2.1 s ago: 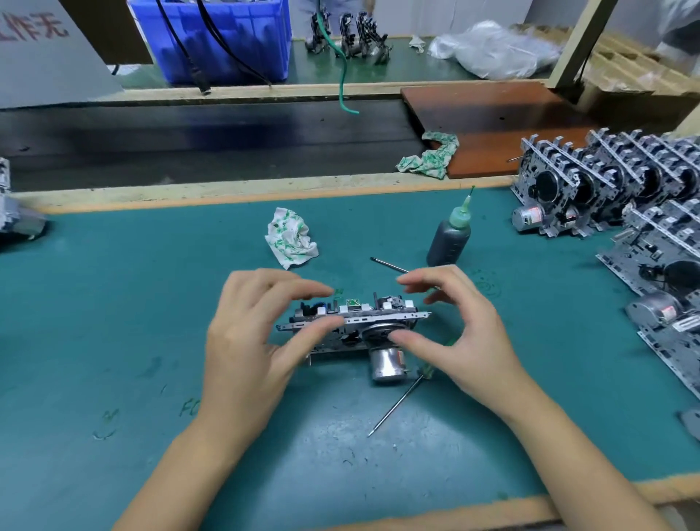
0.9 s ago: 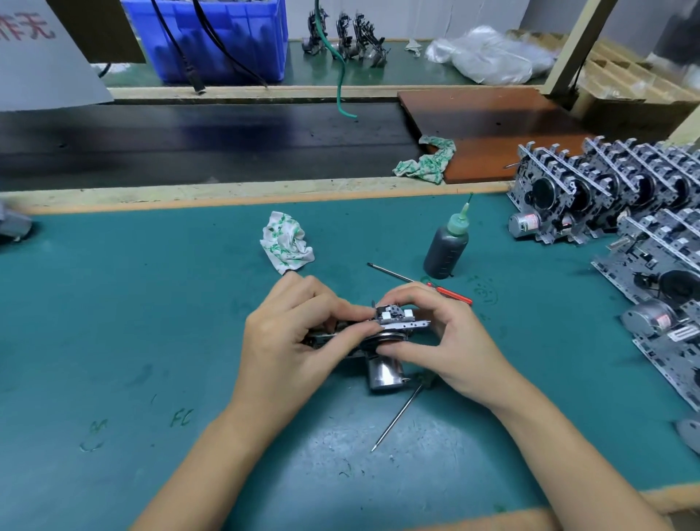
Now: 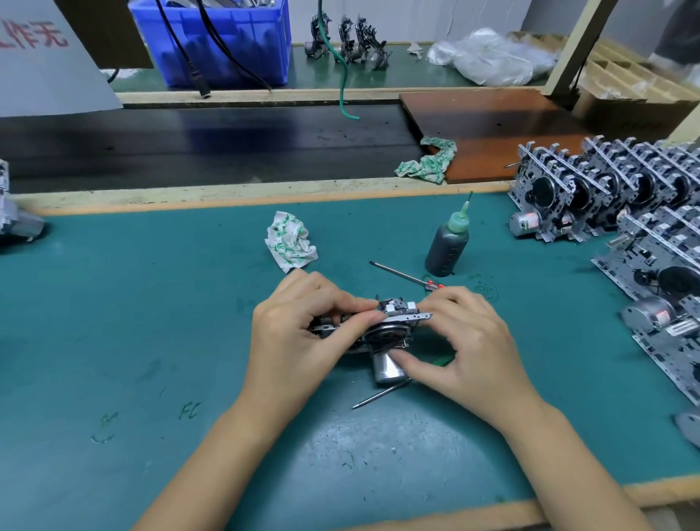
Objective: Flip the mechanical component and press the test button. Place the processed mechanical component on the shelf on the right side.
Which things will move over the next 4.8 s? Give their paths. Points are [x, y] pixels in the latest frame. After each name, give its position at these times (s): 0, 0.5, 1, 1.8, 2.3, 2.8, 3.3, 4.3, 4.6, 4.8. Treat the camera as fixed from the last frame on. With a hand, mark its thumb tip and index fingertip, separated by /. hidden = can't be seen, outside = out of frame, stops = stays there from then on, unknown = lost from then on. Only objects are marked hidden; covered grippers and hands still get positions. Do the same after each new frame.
metal cassette mechanism with motor: [366, 334] [365, 334] [367, 333] [366, 330] [355, 334] [356, 326] [495, 124] [510, 219] [510, 206] [510, 206]
left hand: [380, 308]/[374, 301] [380, 307]/[376, 300] [383, 307]/[378, 302] [381, 307]/[377, 300] [345, 318]/[340, 313] [361, 299]/[338, 299] [510, 28]/[507, 21] [487, 152]/[503, 154] [311, 254]/[322, 270] [154, 332]/[152, 343]
right hand: [394, 340]/[413, 326] [376, 342]/[385, 284] [377, 339]/[377, 306] [395, 338]/[406, 325] [350, 304]/[372, 293] [360, 297]/[384, 290] [511, 45]/[540, 45] [496, 137]/[514, 133] [295, 235]/[315, 244] [126, 317]/[149, 320]

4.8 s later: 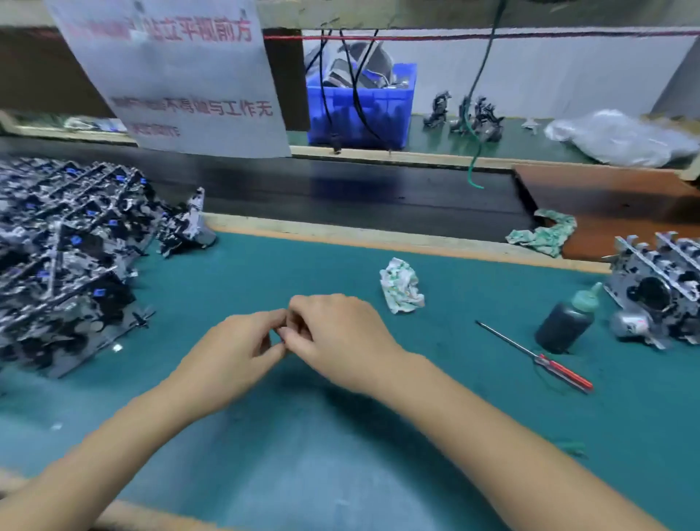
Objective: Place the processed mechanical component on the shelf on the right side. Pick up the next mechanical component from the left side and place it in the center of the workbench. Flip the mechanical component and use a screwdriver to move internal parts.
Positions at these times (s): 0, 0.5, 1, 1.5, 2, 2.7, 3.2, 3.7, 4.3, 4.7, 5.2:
metal cassette mechanism with motor: [85, 326] [54, 324] [201, 311] [489, 353] [493, 366] [497, 367] [495, 388] [488, 389] [526, 359] [473, 339] [450, 348]
green-handled screwdriver: [560, 447] [560, 447] [560, 447] [560, 447] [560, 447] [560, 447] [560, 447] [560, 447] [560, 447] [560, 447] [552, 422]
left hand: [288, 340]/[290, 349] [53, 336]/[19, 307] [200, 337]/[204, 306] [433, 363]/[470, 360] [459, 424]/[451, 319] [468, 426]/[459, 331] [459, 452]/[452, 332] [456, 454]/[452, 333] [416, 296]/[495, 345] [408, 289]/[487, 317] [404, 291]/[471, 331]
right hand: [280, 323]/[294, 330] [96, 273]/[71, 257] [255, 302]/[253, 284] [520, 392]/[529, 402] [532, 382]/[537, 403] [545, 371]/[544, 394] [482, 460]/[480, 324] [474, 456]/[466, 330] [513, 420]/[444, 374] [491, 351]/[490, 363] [489, 436]/[498, 435]

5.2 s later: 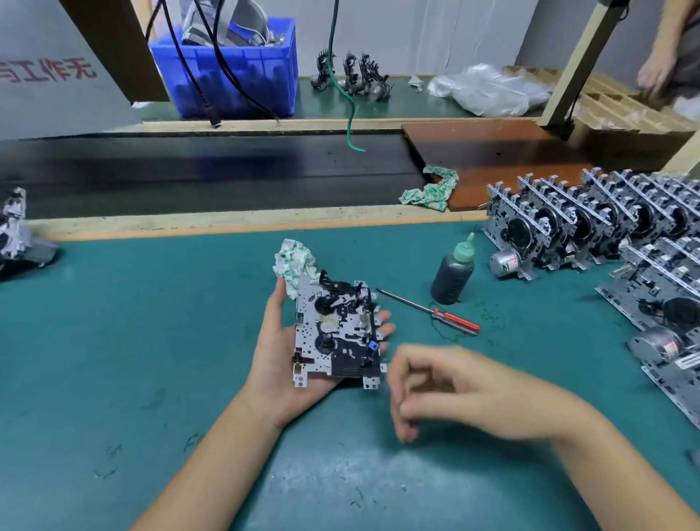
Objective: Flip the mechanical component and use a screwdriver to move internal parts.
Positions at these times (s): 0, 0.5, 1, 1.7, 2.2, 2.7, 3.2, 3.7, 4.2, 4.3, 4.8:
metal cassette mechanism with motor: [338, 331] [343, 331] [341, 331] [346, 331] [349, 334] [350, 327] [353, 324] [334, 348] [359, 355] stops
green-handled screwdriver: [429, 388] [433, 360] [431, 372] [438, 375] [439, 375] [440, 374] [432, 362] [427, 341] stops
left hand: [292, 275]/[370, 301] [300, 278]/[371, 302] [305, 279]/[373, 303] [309, 282]/[375, 305] [317, 282]/[379, 307] [304, 276]/[373, 301] [291, 268]/[372, 291] [310, 274]/[372, 319] [295, 275]/[355, 324] [310, 290]/[319, 337] [371, 411]/[302, 418]
right hand: [388, 410]/[395, 407] [381, 321]/[396, 365] [370, 336]/[390, 379] [372, 333]/[419, 373] [372, 337]/[426, 374] [381, 319]/[421, 370] [394, 307]/[413, 346] [386, 346]/[370, 295] [389, 401]/[414, 351] [391, 399]/[414, 354] [393, 387]/[430, 375]

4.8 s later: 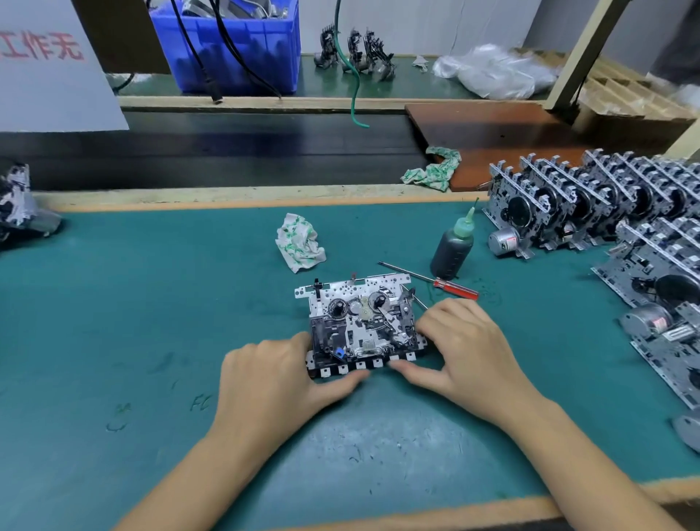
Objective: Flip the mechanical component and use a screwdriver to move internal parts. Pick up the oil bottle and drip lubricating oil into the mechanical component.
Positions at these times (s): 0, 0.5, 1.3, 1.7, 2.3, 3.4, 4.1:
left hand: [370, 376]/[304, 382] [364, 383]/[291, 375] [369, 402]/[302, 380] [341, 362]/[285, 378] [362, 369]/[300, 380] [368, 388]/[300, 378] [377, 379]/[316, 379]
right hand: [392, 355]/[427, 346] [389, 358]/[426, 352] [389, 365]/[431, 353] [387, 376]/[424, 355] [391, 372]/[430, 350] [394, 362]/[433, 356] [433, 250]/[453, 240]

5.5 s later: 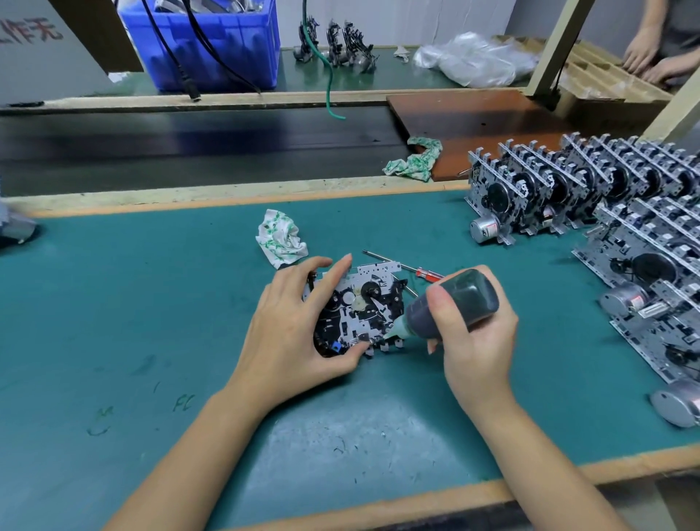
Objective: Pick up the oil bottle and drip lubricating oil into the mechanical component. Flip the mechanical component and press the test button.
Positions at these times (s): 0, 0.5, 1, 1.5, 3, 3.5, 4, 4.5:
metal cassette mechanism with motor: [355, 309] [356, 310] [356, 311] [355, 311] [307, 257] [299, 290] [311, 283] [340, 288]
dark oil bottle with green nozzle: [446, 308] [436, 309] [439, 310] [469, 292] [464, 245] stops
left hand: [365, 342]/[347, 255] [361, 342]/[346, 255] [362, 343]/[346, 256] [366, 340]/[346, 253] [273, 278]/[263, 284] [254, 294]/[227, 313] [300, 261]/[294, 243] [350, 260]/[349, 250]
right hand: [431, 282]/[442, 294] [420, 287]/[435, 305] [422, 285]/[438, 304] [462, 267]/[467, 276] [456, 241]/[487, 218] [340, 273]/[345, 262] [329, 281]/[336, 254] [354, 292]/[355, 259]

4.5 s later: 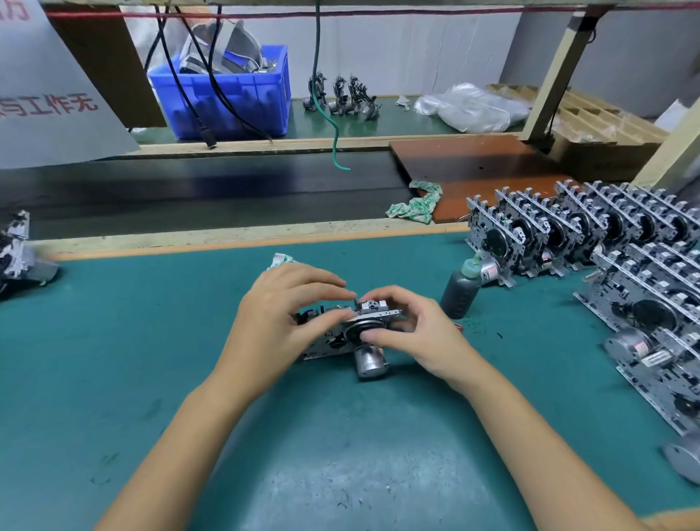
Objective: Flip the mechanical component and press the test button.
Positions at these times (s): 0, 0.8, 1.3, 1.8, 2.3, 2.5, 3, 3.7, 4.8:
left hand: [353, 308]/[352, 298] [352, 306]/[359, 304] [352, 304]/[359, 300] [352, 306]/[358, 300] [352, 307]/[358, 301] [353, 306]/[360, 304] [353, 307]/[360, 304] [352, 306]/[360, 303] [320, 319]/[321, 319]
right hand: [358, 337]/[359, 305] [354, 339]/[353, 313] [377, 347]/[390, 330] [378, 343]/[386, 329] [360, 337]/[357, 292] [351, 337]/[353, 304] [351, 338]/[356, 308] [374, 345]/[387, 331] [352, 326]/[381, 316]

